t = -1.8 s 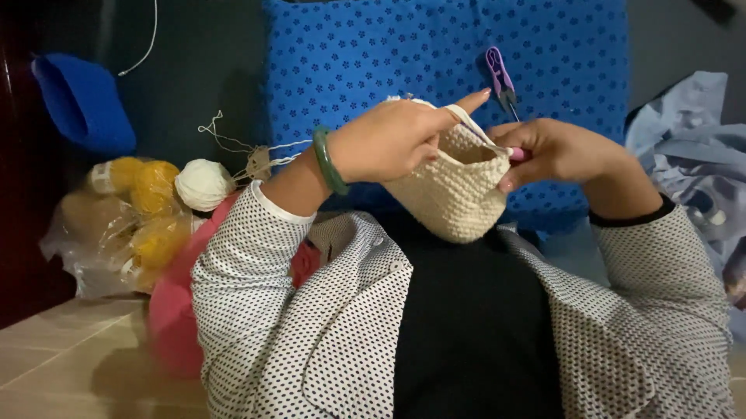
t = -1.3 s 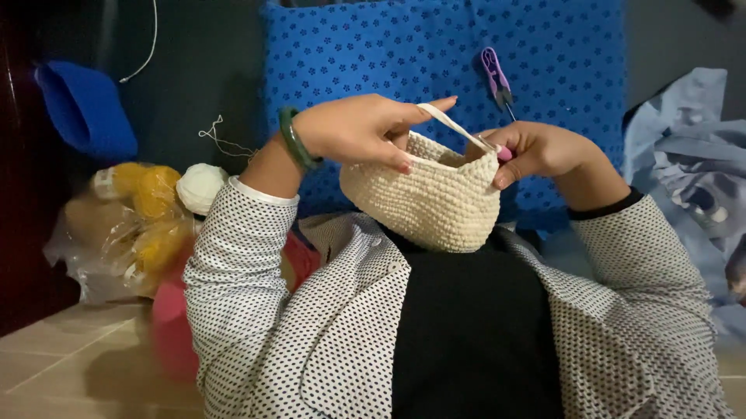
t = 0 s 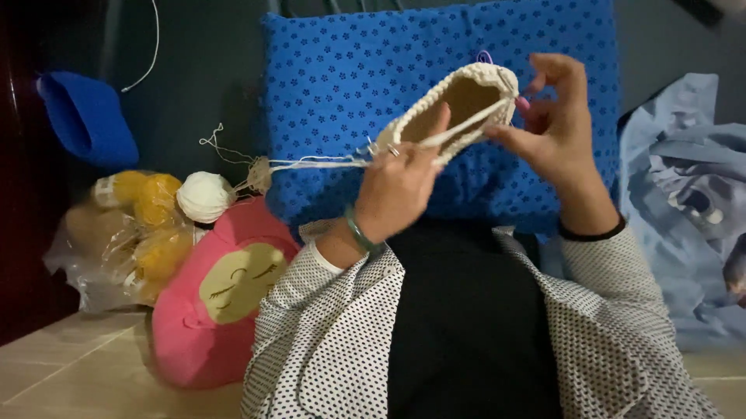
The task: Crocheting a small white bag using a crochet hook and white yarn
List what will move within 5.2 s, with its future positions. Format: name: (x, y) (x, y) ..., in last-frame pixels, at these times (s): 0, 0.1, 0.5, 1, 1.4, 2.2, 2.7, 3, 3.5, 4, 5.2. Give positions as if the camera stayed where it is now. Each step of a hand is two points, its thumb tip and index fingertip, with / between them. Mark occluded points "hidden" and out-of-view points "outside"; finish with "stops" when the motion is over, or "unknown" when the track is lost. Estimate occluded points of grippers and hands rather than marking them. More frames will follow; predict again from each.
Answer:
small white crocheted bag: (449, 114) (453, 124) (471, 152) (465, 152) (466, 154) (469, 162) (469, 171) (466, 188) (458, 197) (460, 155) (472, 156)
pink-handled crochet hook: (522, 105) (527, 111) (521, 131) (506, 109) (507, 96) (515, 96) (523, 99) (512, 102) (496, 120) (531, 113) (516, 109)
white working yarn strand: (449, 133) (461, 155) (449, 158) (420, 67) (405, 70) (324, 155) (490, 72) (486, 74) (481, 90) (469, 78) (454, 65)
left hand: (438, 159)/(439, 107) (453, 183)/(458, 129) (434, 181)/(434, 160) (429, 123)/(414, 33) (397, 87)/(381, 90) (450, 98)/(482, 106) (480, 103)/(494, 89) (476, 126)/(482, 114) (468, 131)/(474, 119) (453, 98)/(493, 46) (458, 121)/(435, 116)
right hand: (487, 134)/(539, 63) (485, 137)/(532, 86) (500, 129)/(498, 119) (482, 120)/(500, 114) (484, 110)/(499, 98) (490, 116)/(499, 85) (531, 104)/(521, 82) (516, 109)/(512, 73) (535, 117)/(498, 116) (525, 105)/(489, 88) (528, 110)/(503, 111)

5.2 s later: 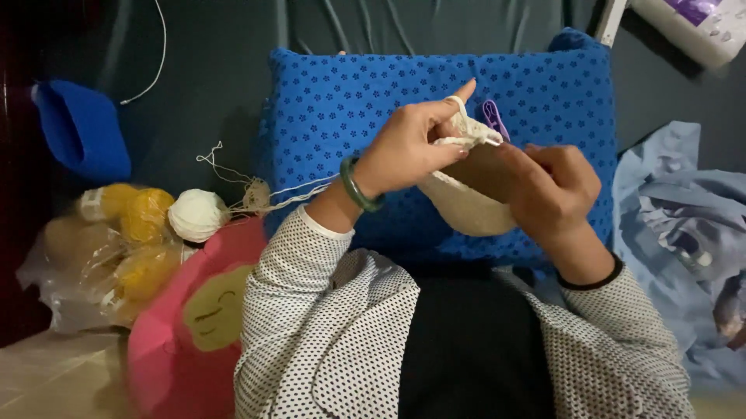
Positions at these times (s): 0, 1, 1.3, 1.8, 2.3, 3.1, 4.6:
small white crocheted bag: (472, 186) (466, 186) (468, 195) (471, 188) (462, 202) (439, 204) (440, 209)
pink-handled crochet hook: (511, 148) (504, 153) (498, 142) (502, 149) (496, 155) (502, 149) (497, 158)
white working yarn strand: (458, 108) (468, 110) (470, 112) (473, 112) (460, 118) (481, 120) (476, 128)
left hand: (460, 155)/(441, 150) (474, 148)/(473, 138) (470, 145)/(468, 135) (484, 145)/(478, 128) (463, 167)/(473, 133) (473, 144)/(484, 141) (476, 167)/(468, 159)
right hand: (521, 150)/(500, 149) (497, 149)/(508, 143) (514, 144)/(488, 124) (500, 155)/(501, 120) (507, 155)/(487, 158) (504, 156)/(499, 139) (500, 156)/(500, 153)

